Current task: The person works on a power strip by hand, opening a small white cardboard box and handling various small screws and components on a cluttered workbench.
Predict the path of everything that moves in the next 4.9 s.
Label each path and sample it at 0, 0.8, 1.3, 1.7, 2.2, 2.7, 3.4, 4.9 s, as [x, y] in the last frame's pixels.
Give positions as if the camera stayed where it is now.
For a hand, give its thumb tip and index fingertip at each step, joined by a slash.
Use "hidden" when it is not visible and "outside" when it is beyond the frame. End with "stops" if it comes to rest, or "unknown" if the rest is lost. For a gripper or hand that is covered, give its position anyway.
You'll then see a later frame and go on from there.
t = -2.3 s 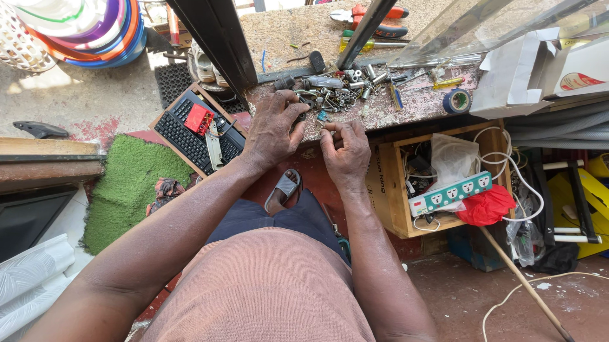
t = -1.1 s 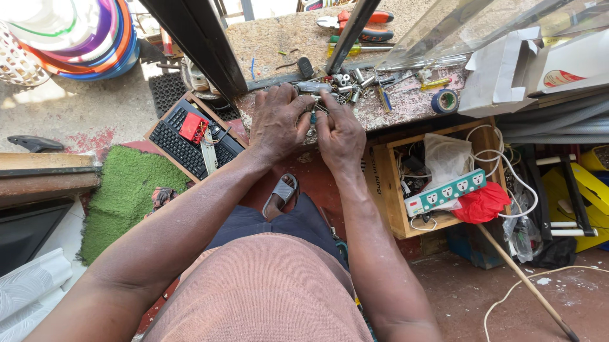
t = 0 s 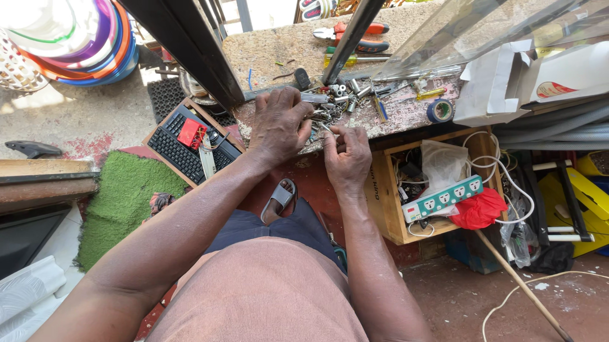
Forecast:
left hand: [310, 123]/[311, 112] [302, 117]/[300, 111] [306, 123]/[311, 113] [314, 128]/[322, 111] [315, 125]/[315, 114] [318, 122]/[323, 110] [322, 118]/[325, 102] [294, 98]/[302, 84]
right hand: [327, 134]/[332, 129] [327, 134]/[330, 124] [325, 134]/[328, 122] [327, 134]/[329, 119] [333, 134]/[335, 125] [354, 123]/[356, 115] [362, 117]/[362, 102] [349, 108]/[344, 101]

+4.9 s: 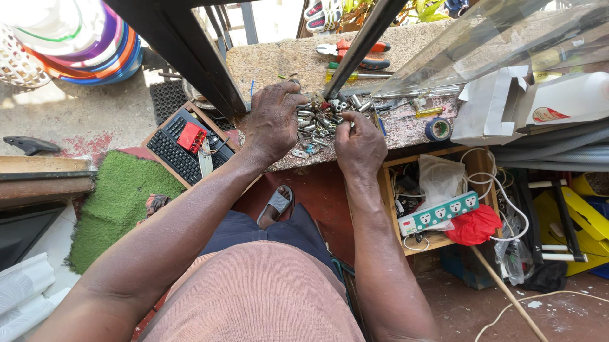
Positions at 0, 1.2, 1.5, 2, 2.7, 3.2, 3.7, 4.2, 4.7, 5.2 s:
left hand: [295, 111]/[304, 98] [300, 114]/[301, 101] [294, 112]/[297, 95] [287, 112]/[298, 97] [291, 123]/[300, 114] [293, 128]/[301, 116] [302, 144]/[301, 132] [299, 129]/[300, 120] [296, 126]/[299, 117] [300, 131]/[311, 122]
right hand: [349, 122]/[345, 115] [339, 117]/[337, 110] [324, 124]/[317, 111] [335, 124]/[322, 105] [335, 140]/[328, 122] [326, 145]/[315, 126] [334, 144]/[325, 131] [331, 147]/[323, 128] [341, 147]/[335, 132] [349, 148]/[345, 139]

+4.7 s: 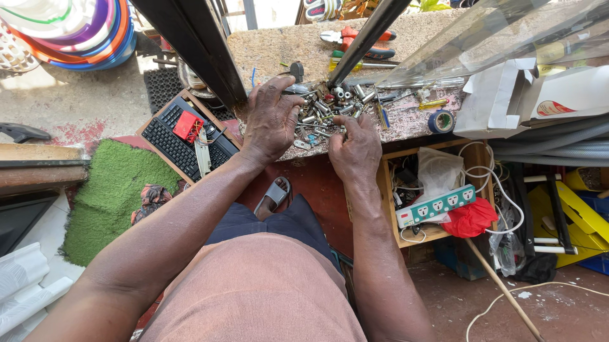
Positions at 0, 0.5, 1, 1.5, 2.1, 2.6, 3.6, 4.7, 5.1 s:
left hand: [297, 111]/[300, 102] [301, 117]/[313, 108] [312, 125]/[325, 112] [315, 127]/[324, 107] [310, 122]/[320, 106] stops
right hand: [341, 135]/[336, 119] [349, 135]/[345, 126] [346, 131]/[344, 111] [347, 109]/[348, 102] [337, 128]/[336, 121] [346, 126]/[348, 112] [336, 119]/[342, 116] stops

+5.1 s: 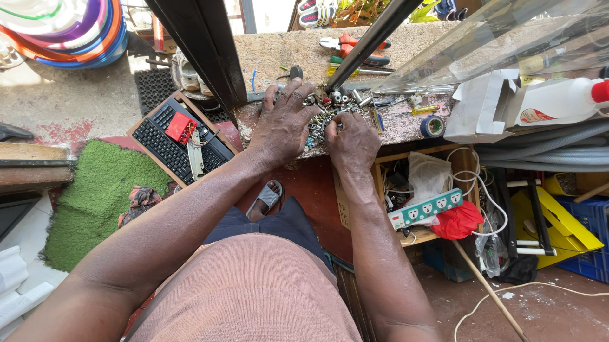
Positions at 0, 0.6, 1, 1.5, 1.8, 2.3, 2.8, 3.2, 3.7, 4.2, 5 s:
cream power strip: hidden hidden hidden hidden hidden [345, 257] [345, 257] [320, 280] [301, 303] [280, 262] [297, 239]
small screw: hidden [325, 128] [327, 124] [317, 132] [314, 138] hidden hidden hidden hidden hidden hidden
left hand: [305, 129]/[318, 110] [320, 132]/[323, 124] [319, 127]/[321, 120] [317, 136]/[321, 129] [309, 148]/[315, 139] [275, 214]/[287, 208] [285, 271]/[306, 263] [318, 256]/[334, 256] [259, 282]/[286, 258] [249, 252]/[266, 248] [246, 242]/[277, 231]
right hand: [334, 123]/[337, 123] [332, 131]/[328, 135] [340, 126]/[328, 127] [322, 137]/[323, 130] [320, 147]/[322, 141] [296, 219]/[299, 215] [277, 303]/[280, 301] [278, 312]/[280, 309] [273, 302]/[277, 297] [273, 270]/[277, 264] [292, 263]/[298, 254]

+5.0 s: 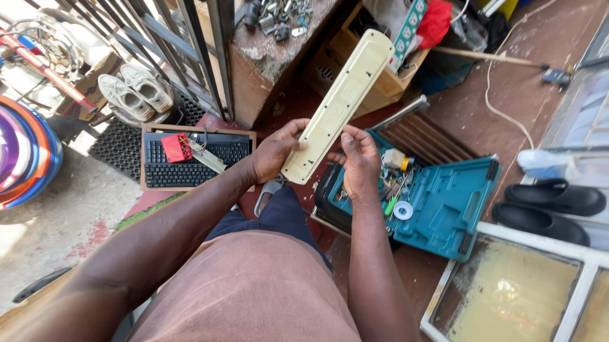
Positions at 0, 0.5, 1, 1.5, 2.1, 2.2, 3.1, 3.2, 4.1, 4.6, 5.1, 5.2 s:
cream power strip: [338, 106] [334, 89] [330, 74] [321, 76] [323, 79] [322, 79] [321, 78] [319, 77] [317, 78] [313, 77] [306, 60] [310, 59]
left hand: [303, 145]/[317, 125] [311, 124]/[316, 107] [325, 89]/[319, 87] [325, 86]/[312, 88] [329, 86]/[314, 87] [328, 86]/[314, 88] [328, 85]/[311, 88] [327, 85]/[311, 87] [325, 85]/[310, 87] [320, 83]/[305, 83] [321, 60]/[306, 57] [321, 56]/[305, 50]
right hand: [348, 135]/[346, 129] [349, 99]/[347, 92] [353, 68]/[350, 61] [344, 70]/[343, 61] [335, 72]/[334, 61] [335, 74]/[334, 59] [336, 63]/[337, 63] [335, 61]/[337, 62] [329, 62]/[336, 56] [327, 60]/[327, 52] outside outside

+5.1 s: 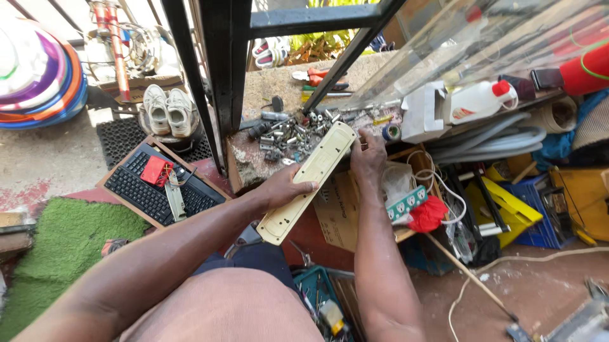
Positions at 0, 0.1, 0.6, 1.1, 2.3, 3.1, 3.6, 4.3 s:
cream power strip: [306, 182] [310, 183] [331, 169] [344, 168] [318, 179] [316, 175] [322, 174] [330, 171]
yellow-handled screwdriver: [380, 121] [380, 121] [389, 135] [385, 155] [372, 128] [365, 134] hidden hidden
small yellow tester screwdriver: hidden hidden hidden [394, 127] hidden [371, 122] [380, 135] [373, 162]
left hand: [317, 190]/[310, 178] [319, 187]/[313, 173] [340, 181]/[328, 165] [354, 177]/[343, 145] [330, 187]/[314, 148] [327, 183]/[314, 145] [334, 184]/[317, 146] [344, 180]/[327, 145]
right hand: [355, 142]/[359, 134] [351, 142]/[352, 135] [396, 145]/[398, 138] [387, 158]/[392, 144] [370, 125]/[378, 123] [381, 125]/[376, 120] [390, 143]/[389, 138] [373, 164]/[375, 156]

